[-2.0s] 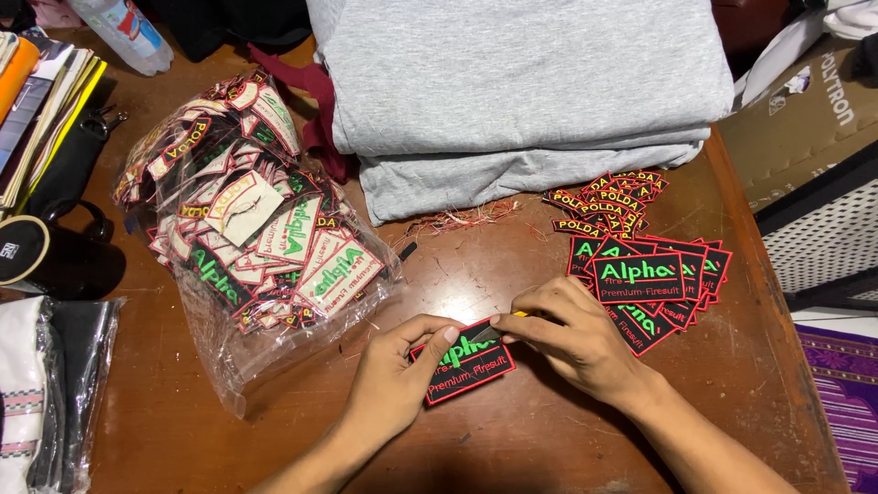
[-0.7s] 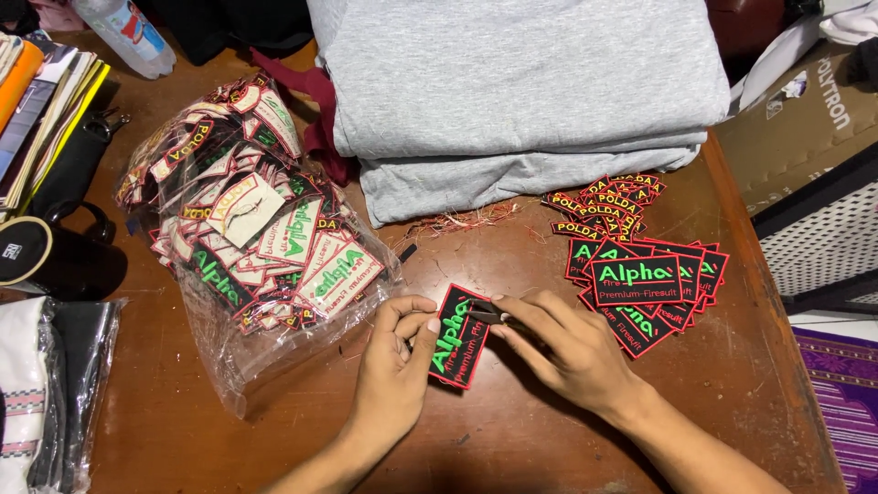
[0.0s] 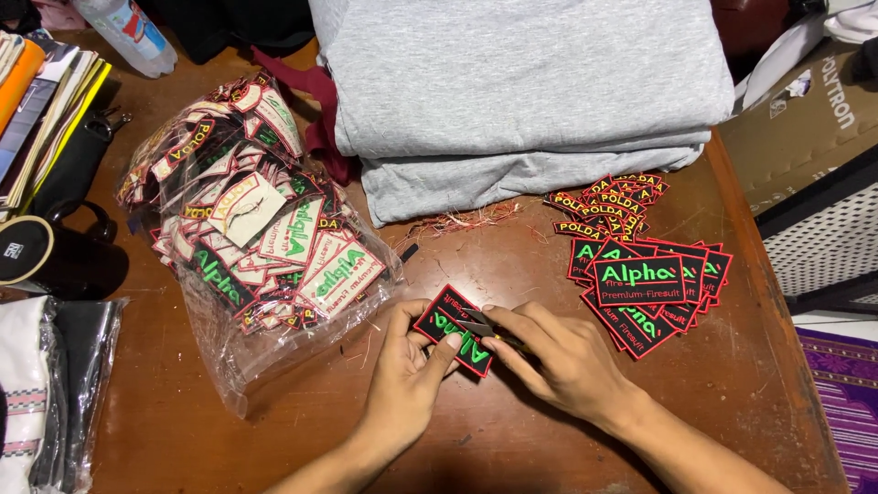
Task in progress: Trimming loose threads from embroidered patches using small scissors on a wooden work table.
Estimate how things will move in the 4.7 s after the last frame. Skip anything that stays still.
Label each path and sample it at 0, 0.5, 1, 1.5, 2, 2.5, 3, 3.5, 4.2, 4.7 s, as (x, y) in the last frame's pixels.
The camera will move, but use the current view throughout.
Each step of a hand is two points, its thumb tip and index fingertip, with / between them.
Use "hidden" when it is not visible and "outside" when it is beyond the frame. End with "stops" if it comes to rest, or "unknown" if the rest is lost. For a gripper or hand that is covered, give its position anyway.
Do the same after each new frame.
black Alpha embroidered patch with red border: (458, 331) (467, 336) (468, 341) (476, 345) (478, 340) (469, 325) (469, 326) (472, 324) (454, 326) (466, 335)
small yellow-handled thread snips: (491, 331) (494, 332) (497, 335) (495, 335) (516, 319) (510, 309) (505, 317) (513, 304) (499, 318) (496, 327)
left hand: (457, 337)/(443, 319) (472, 349)/(478, 327) (470, 349)/(478, 331) (472, 355)/(485, 337) (471, 354)/(479, 325) (436, 322)/(463, 312) (441, 326)/(469, 314) (442, 326)/(458, 318) (442, 320)/(449, 304) (461, 337)/(473, 328)
right hand: (490, 347)/(492, 314) (486, 347)/(486, 315) (491, 342)/(478, 317) (505, 342)/(482, 318) (519, 326)/(503, 304) (511, 322)/(504, 286) (498, 338)/(490, 309) (510, 320)/(510, 285) (499, 335)/(499, 307) (499, 340)/(490, 309)

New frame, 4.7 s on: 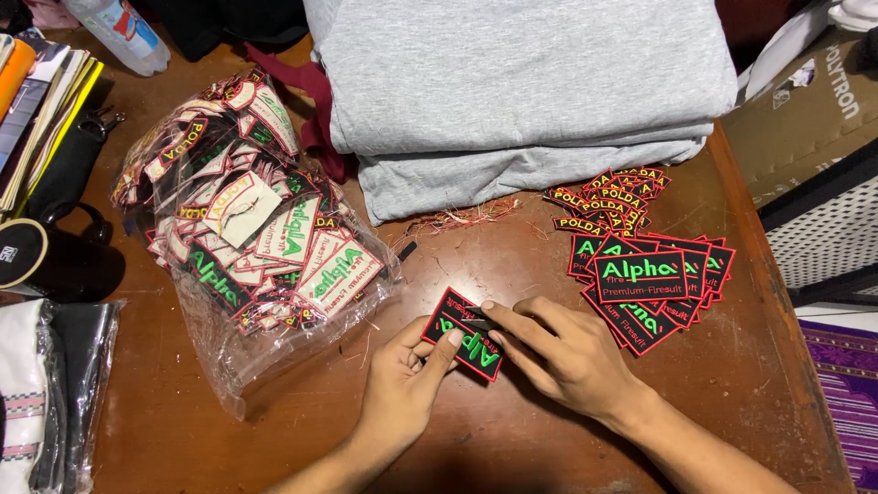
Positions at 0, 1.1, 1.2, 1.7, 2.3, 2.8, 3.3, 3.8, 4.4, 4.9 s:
black Alpha embroidered patch with red border: (465, 335) (479, 345) (476, 342) (461, 326) (470, 338) (475, 349) (476, 357) (475, 358) (469, 346) (463, 346)
small yellow-handled thread snips: (495, 327) (510, 317) (522, 302) (501, 325) (499, 328) (499, 329) (499, 332) (500, 332) (558, 264) (508, 313)
right hand: (498, 339)/(489, 308) (519, 307)/(498, 309) (533, 295)/(510, 292) (499, 344)/(499, 309) (503, 343)/(490, 318) (508, 341)/(492, 319) (511, 335)/(494, 324) (511, 339)/(493, 325) (558, 267)/(553, 246) (507, 329)/(505, 292)

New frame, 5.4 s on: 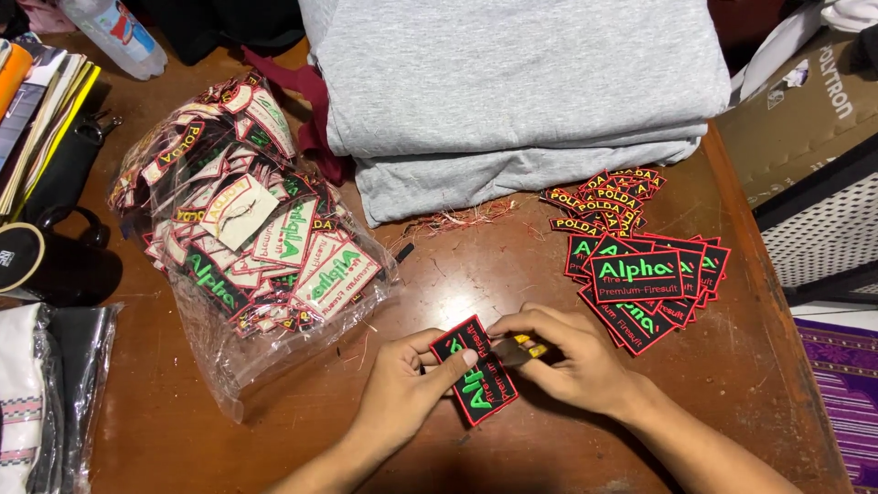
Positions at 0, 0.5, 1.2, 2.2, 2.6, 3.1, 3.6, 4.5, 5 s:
black Alpha embroidered patch with red border: (475, 370) (465, 354) (465, 347) (479, 360) (473, 355) (474, 367) (478, 380) (476, 386) (473, 378)
small yellow-handled thread snips: (520, 347) (505, 388) (497, 323) (501, 324) (517, 301) (505, 330) (501, 334) (501, 336) (501, 325)
left hand: (474, 356)/(482, 352) (455, 339)/(470, 335) (455, 342)/(470, 327) (463, 349)/(477, 338) (457, 345)/(466, 339) (466, 349)/(471, 347) (473, 356)/(479, 359) (475, 360)/(480, 365) (468, 352)/(476, 354)
right hand: (503, 353)/(494, 333) (497, 376)/(481, 378) (497, 340)/(486, 305) (506, 316)/(496, 331) (517, 309)/(502, 284) (505, 335)/(481, 315) (503, 338)/(480, 326) (503, 340)/(481, 327) (503, 329)/(484, 320)

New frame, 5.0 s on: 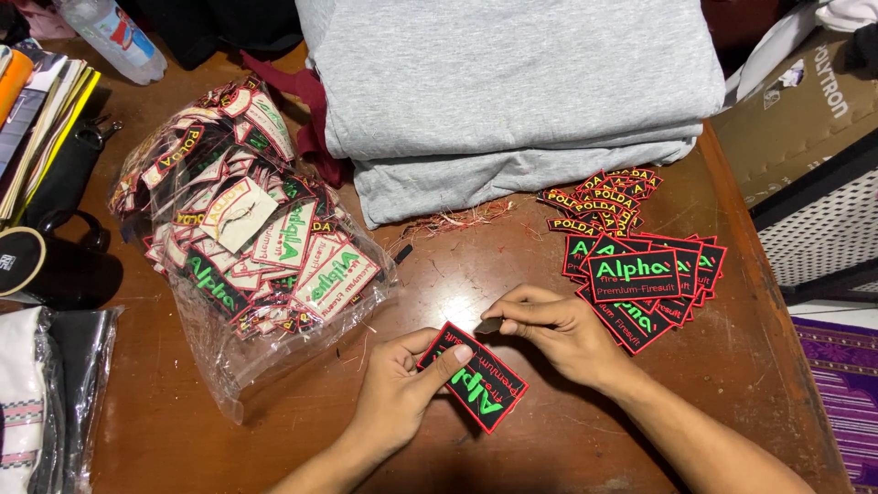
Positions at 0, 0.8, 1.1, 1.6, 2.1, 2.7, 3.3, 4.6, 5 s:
black Alpha embroidered patch with red border: (472, 377) (472, 381) (475, 393) (475, 393) (474, 390) (476, 393) (458, 357) (468, 365) (469, 365)
small yellow-handled thread snips: (499, 325) (494, 336) (493, 345) (494, 347) (499, 339) (495, 349) (510, 316) (486, 346) (487, 346)
left hand: (466, 352)/(475, 354) (468, 356)/(476, 354) (476, 366)/(485, 363) (477, 366)/(483, 369) (474, 363)/(483, 362) (476, 367)/(480, 369) (452, 339)/(455, 342) (464, 358)/(463, 362) (464, 358)/(462, 364)
right hand: (501, 329)/(482, 320) (499, 344)/(477, 321) (500, 345)/(475, 334) (499, 347)/(476, 337) (501, 342)/(481, 328) (496, 351)/(474, 340) (510, 320)/(487, 299) (491, 357)/(470, 325) (491, 356)/(469, 326)

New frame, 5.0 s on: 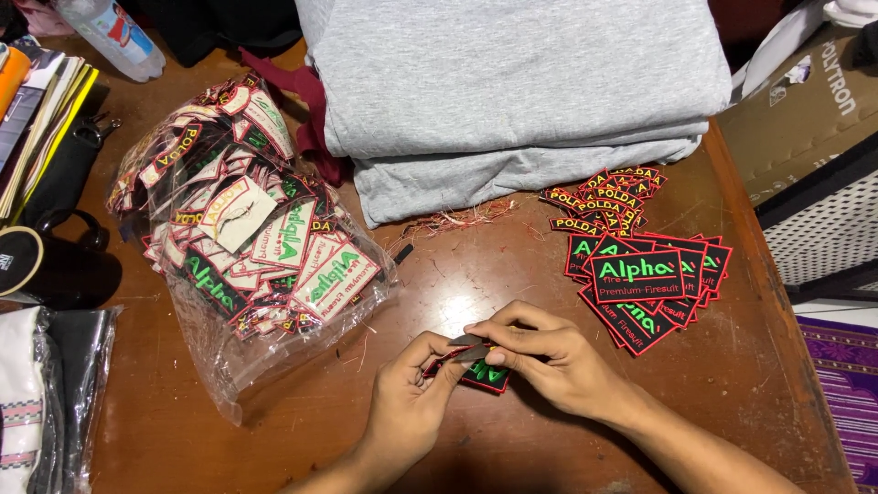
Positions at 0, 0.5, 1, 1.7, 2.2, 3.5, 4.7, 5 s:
black Alpha embroidered patch with red border: (469, 366) (469, 366) (475, 367) (468, 342) (469, 348) (462, 369) (481, 364) (484, 363)
small yellow-handled thread snips: (487, 349) (487, 348) (500, 326) (535, 320) (530, 317) (517, 314) (490, 331) (509, 310)
left hand: (464, 360)/(463, 366) (465, 358)/(465, 364) (467, 355)/(467, 357) (433, 330)/(450, 337) (462, 346)/(466, 338) (465, 347)/(454, 358) (455, 343)/(461, 343) (454, 343)/(458, 341)
right hand: (492, 358)/(470, 328) (491, 357)/(471, 329) (501, 336)/(484, 316) (507, 324)/(510, 335) (502, 322)/(518, 343) (502, 335)/(499, 297) (496, 347)/(473, 306) (517, 322)/(496, 299)

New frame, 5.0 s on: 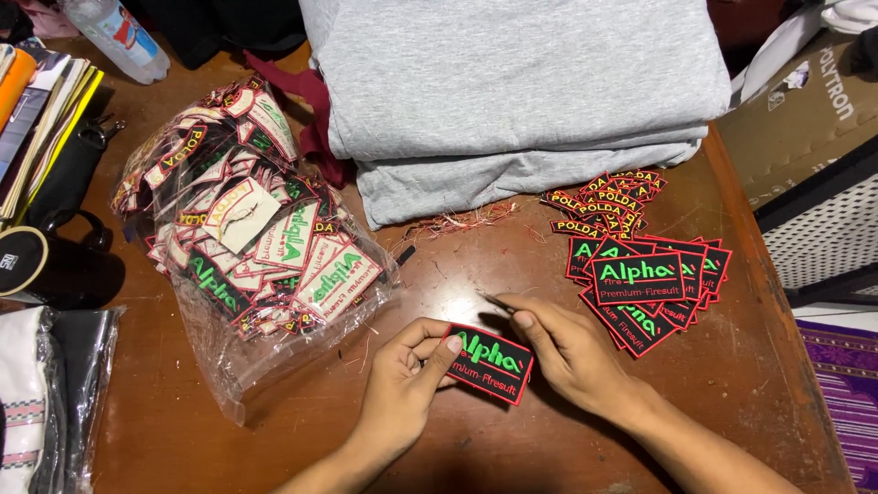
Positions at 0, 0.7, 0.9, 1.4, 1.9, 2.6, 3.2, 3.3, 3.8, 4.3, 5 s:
black Alpha embroidered patch with red border: (487, 364) (474, 345) (475, 340) (478, 343) (481, 345) (492, 364) (493, 365) (488, 356) (482, 337) stops
small yellow-handled thread snips: (512, 312) (508, 320) (509, 322) (506, 325) (505, 324) (507, 315) (543, 283) (524, 293) (484, 328) stops
left hand: (458, 344)/(461, 342) (442, 327)/(443, 319) (444, 325)/(445, 316) (448, 333)/(449, 323) (450, 335)/(453, 324) (466, 346)/(475, 346) (460, 343)/(472, 348) (454, 339)/(468, 341) (446, 335)/(460, 320) (454, 340)/(466, 335) (455, 343)/(460, 347)
right hand: (520, 323)/(500, 300) (505, 339)/(495, 305) (509, 338)/(489, 311) (513, 338)/(491, 314) (522, 332)/(493, 313) (490, 350)/(498, 277) (531, 301)/(545, 243) (523, 309)/(526, 256) (491, 349)/(477, 305) (491, 348)/(479, 303) (490, 348)/(487, 303)

